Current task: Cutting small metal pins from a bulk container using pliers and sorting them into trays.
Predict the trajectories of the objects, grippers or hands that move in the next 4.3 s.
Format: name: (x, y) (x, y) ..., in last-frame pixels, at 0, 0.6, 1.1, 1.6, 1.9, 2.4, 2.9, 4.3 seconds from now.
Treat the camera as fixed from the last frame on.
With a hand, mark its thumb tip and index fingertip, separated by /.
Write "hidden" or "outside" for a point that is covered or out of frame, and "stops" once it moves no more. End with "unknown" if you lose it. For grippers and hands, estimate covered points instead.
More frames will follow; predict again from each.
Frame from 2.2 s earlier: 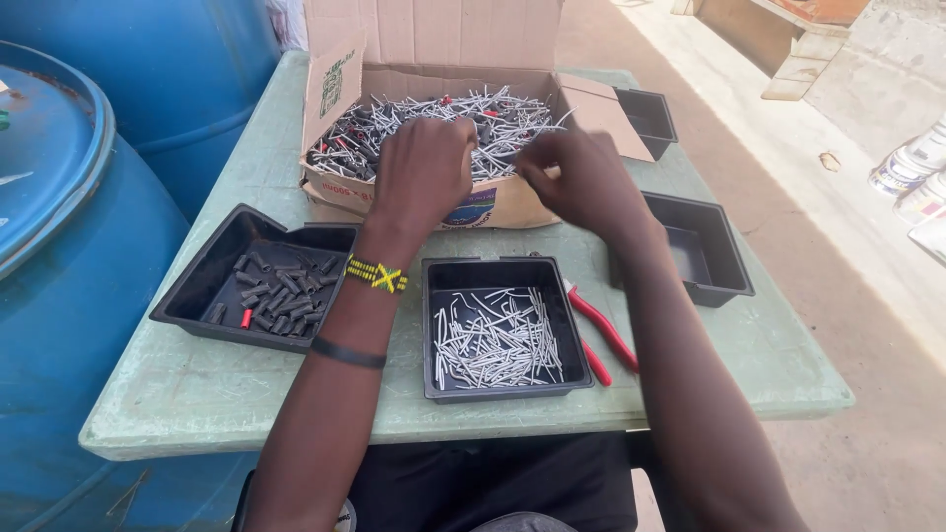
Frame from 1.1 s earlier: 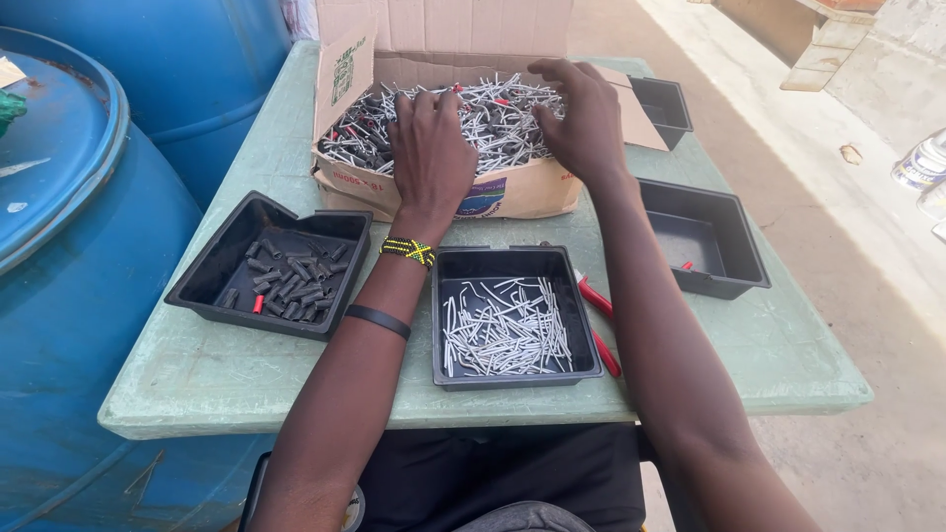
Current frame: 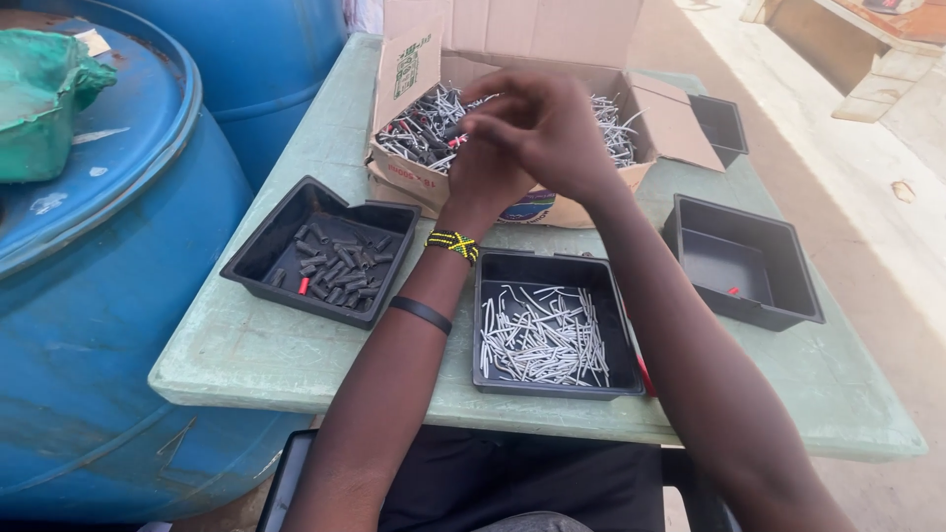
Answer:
small bunch of metal pins: hidden hidden hidden hidden (617, 104) (589, 123) (554, 144) (528, 170)
left hand: (534, 144)/(533, 114) (526, 144)/(535, 147) (518, 129)/(528, 127) (513, 109)/(520, 97) (513, 108)/(516, 101) (549, 140)/(540, 137) (549, 142)/(548, 129) (509, 148)/(526, 133)
right hand: (460, 125)/(463, 105) (576, 102)/(559, 101) (590, 149)/(578, 149) (642, 118)/(611, 106) (630, 89)/(628, 77) (597, 120)/(590, 95) (552, 171)/(550, 140) (541, 168)/(531, 166)

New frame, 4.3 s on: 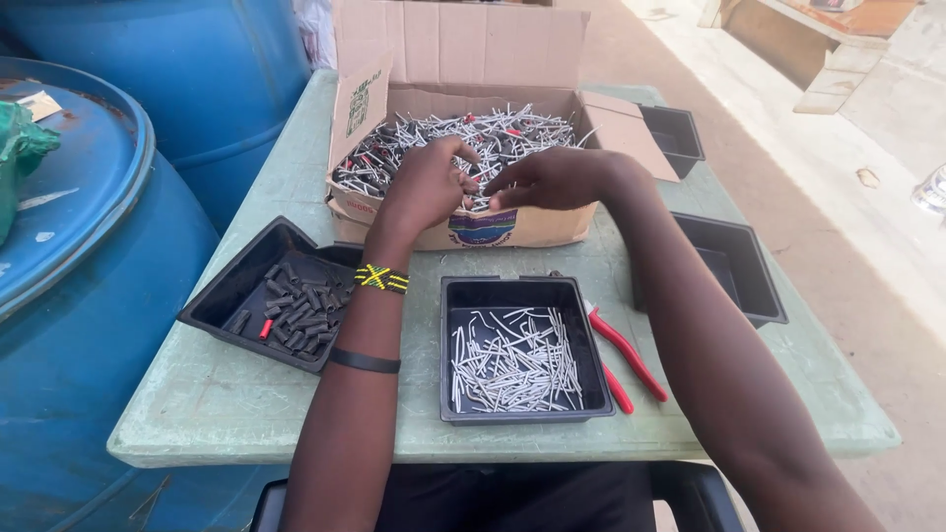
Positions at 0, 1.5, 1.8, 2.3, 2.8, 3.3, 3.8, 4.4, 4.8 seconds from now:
black tray of metal pins: (522, 349) (530, 379) (518, 395) (523, 379) stops
small bunch of metal pins: (482, 199) (581, 139) (525, 229) (508, 263) (489, 289) (497, 294) (482, 284) (510, 287) (510, 287)
left hand: (462, 179)/(478, 162) (476, 305)/(494, 312) (475, 314)/(499, 325) (498, 284)/(513, 291) (444, 280)/(448, 289) (469, 311)/(471, 320) (470, 306)/(465, 326) (471, 242)/(462, 267) (533, 268)/(531, 265)
right hand: (493, 198)/(486, 194) (569, 141)/(553, 136) (528, 236)/(514, 230) (521, 267)/(505, 252) (507, 294)/(486, 291) (525, 312)/(493, 286) (490, 285)/(480, 281) (610, 370)/(618, 312) (609, 351)/(619, 323)

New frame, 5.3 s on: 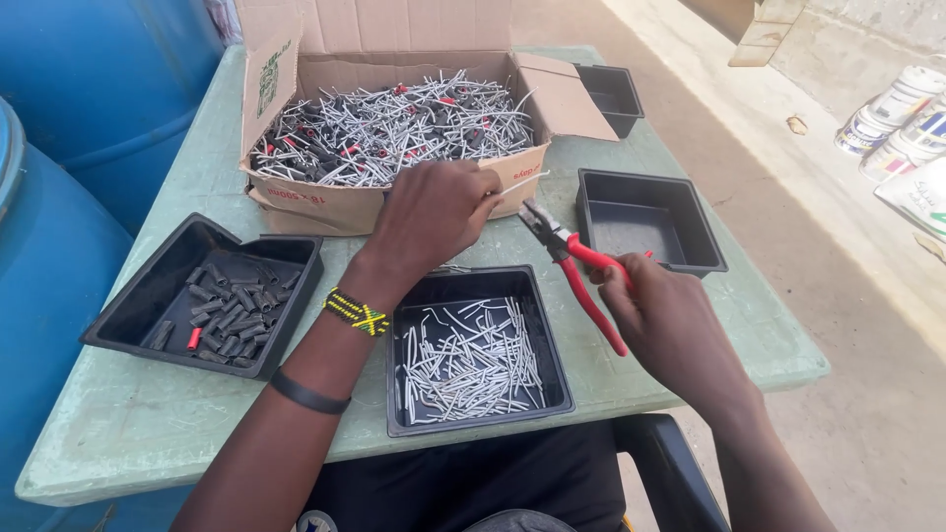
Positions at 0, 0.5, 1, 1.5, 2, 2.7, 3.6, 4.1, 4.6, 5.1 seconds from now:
red-handled pliers: (573, 263) (558, 430) (492, 398) (470, 331) (449, 313) (468, 311) (458, 315) (473, 310) (456, 313) (466, 321)
bent metal pin: (520, 182) (471, 223) (469, 280) (470, 268) (463, 244) (477, 243) (473, 240) (479, 246) (475, 236) (477, 245)
left hand: (494, 195)/(489, 197) (431, 245)/(428, 243) (439, 290)/(431, 302) (460, 277)/(436, 283) (449, 245)/(431, 262) (467, 250)/(444, 267) (457, 243)/(449, 265) (450, 261)/(467, 275) (435, 258)/(456, 259) (447, 258)/(457, 262)
right hand: (611, 276)/(609, 282) (688, 450)/(602, 440) (587, 436)/(515, 375) (545, 354)/(491, 317) (533, 363)/(508, 338) (491, 324)/(504, 359) (495, 349)/(463, 331) (485, 338)/(510, 371) (503, 316)/(460, 319) (509, 320)/(461, 331)

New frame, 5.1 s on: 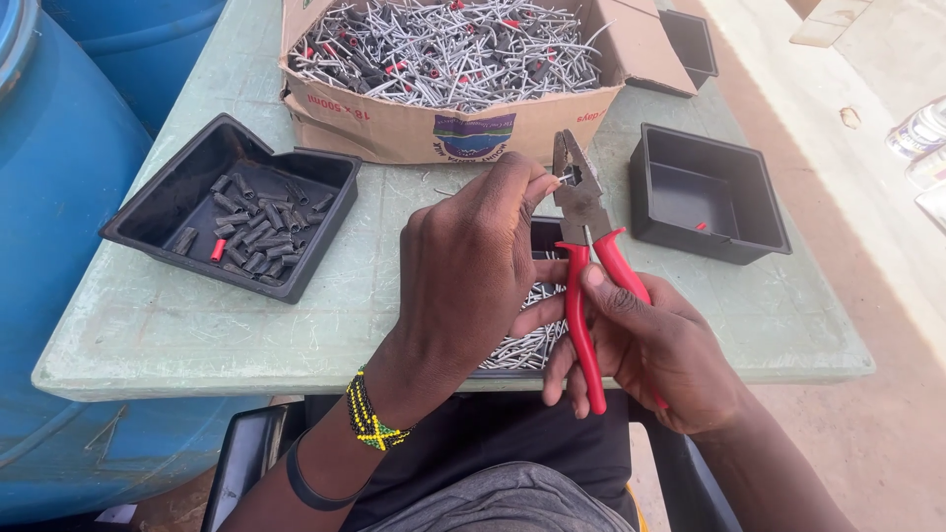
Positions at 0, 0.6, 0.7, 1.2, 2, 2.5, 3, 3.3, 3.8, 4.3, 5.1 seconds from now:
red-handled pliers: (594, 256) (606, 278) (606, 278) (665, 266) (636, 245) (689, 220) (605, 164) (563, 158) (610, 201) (637, 219) (619, 259)
bent metal pin: (565, 179) (555, 201) (556, 197) (543, 171) (592, 229) (638, 254) (626, 223) (619, 203) (629, 234) (639, 261) (577, 181)
left hand: (527, 190)/(537, 197) (523, 185)/(527, 213) (531, 182)/(526, 218) (522, 181)/(522, 199) (570, 209)/(573, 228) (619, 254)/(624, 274) (641, 243)/(656, 264) (593, 212)/(606, 220) (606, 239)/(625, 268) (601, 241)/(623, 274) (530, 199)/(544, 204)
right hand: (588, 270)/(521, 277) (618, 306)/(552, 285) (621, 296)/(544, 275) (692, 275)/(600, 246) (649, 284)/(665, 296) (614, 274)/(619, 302) (600, 256)/(575, 261) (536, 297)/(565, 307) (628, 261)/(664, 256) (679, 339)/(614, 254) (658, 377)/(571, 296)

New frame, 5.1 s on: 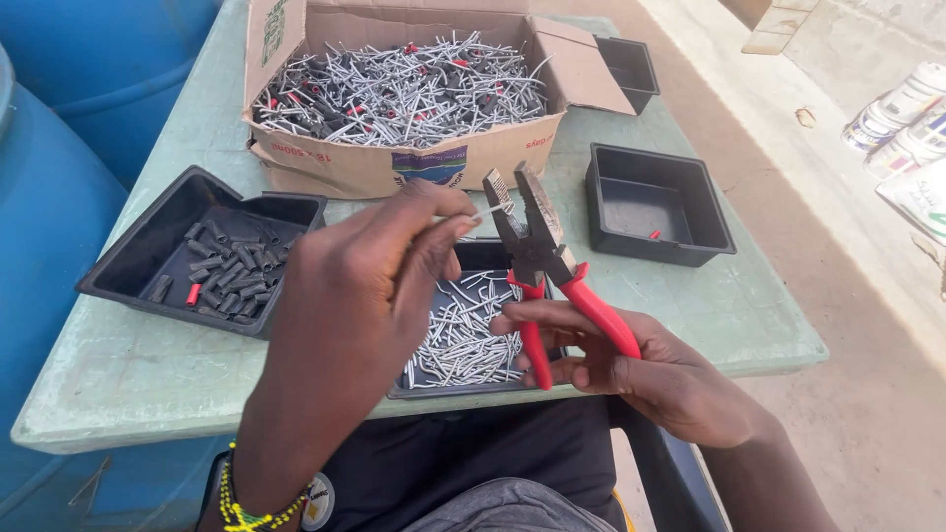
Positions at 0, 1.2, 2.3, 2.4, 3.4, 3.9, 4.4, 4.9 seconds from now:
red-handled pliers: (550, 273) (534, 268) (534, 276) (535, 275) (537, 274) (551, 304) (565, 316) (613, 294)
left hand: (453, 229)/(467, 231) (481, 232)/(468, 257) (488, 229)/(462, 254) (482, 225)/(462, 246) (477, 226)/(470, 245) (472, 216)/(443, 227) (462, 227)/(461, 235) (423, 257)/(410, 250)
right hand: (588, 377)/(514, 310) (532, 334)/(516, 265) (536, 313)/(498, 284) (537, 313)/(506, 311) (511, 284)/(525, 333) (567, 277)/(473, 320) (556, 344)/(503, 313) (609, 301)/(551, 294)

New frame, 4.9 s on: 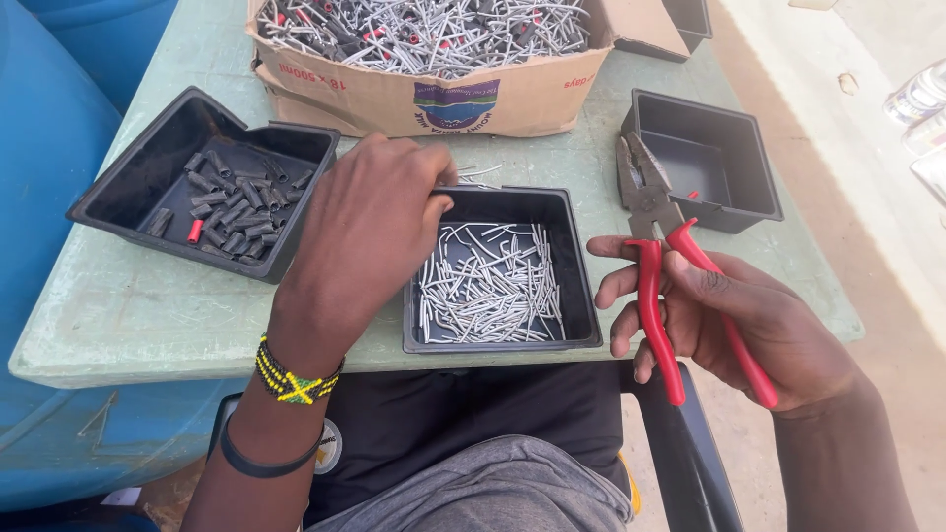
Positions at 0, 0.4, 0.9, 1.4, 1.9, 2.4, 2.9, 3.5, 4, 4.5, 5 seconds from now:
red-handled pliers: (671, 254) (639, 261) (654, 241) (617, 242) (678, 206) (659, 311) (645, 243) (609, 248) (618, 243) stops
black tray of metal pins: (498, 270) (498, 270) (498, 270) (498, 270) (502, 258) (499, 262) (510, 243) (534, 244) stops
curved metal pin: hidden hidden hidden hidden (495, 120) (507, 166) (504, 141) (567, 161) (573, 181) (572, 183) (582, 179)
left hand: (450, 203)/(437, 194) (454, 171)/(449, 178) (437, 149)/(468, 166) (437, 145)/(456, 155) (435, 105)/(451, 115) (462, 168)/(477, 167) (454, 161)/(466, 151) (504, 194)/(526, 181) (525, 200)/(547, 195) (523, 218)/(552, 189) (522, 212)/(545, 206)
right hand: (668, 261)/(596, 251) (637, 270)/(580, 258) (640, 239)/(597, 237) (603, 245)/(574, 235) (681, 215)/(633, 177) (668, 327)/(582, 306) (651, 246)/(595, 218) (614, 255)/(565, 239) (623, 250)/(567, 218) (573, 267)/(596, 312) (561, 237)/(611, 320)

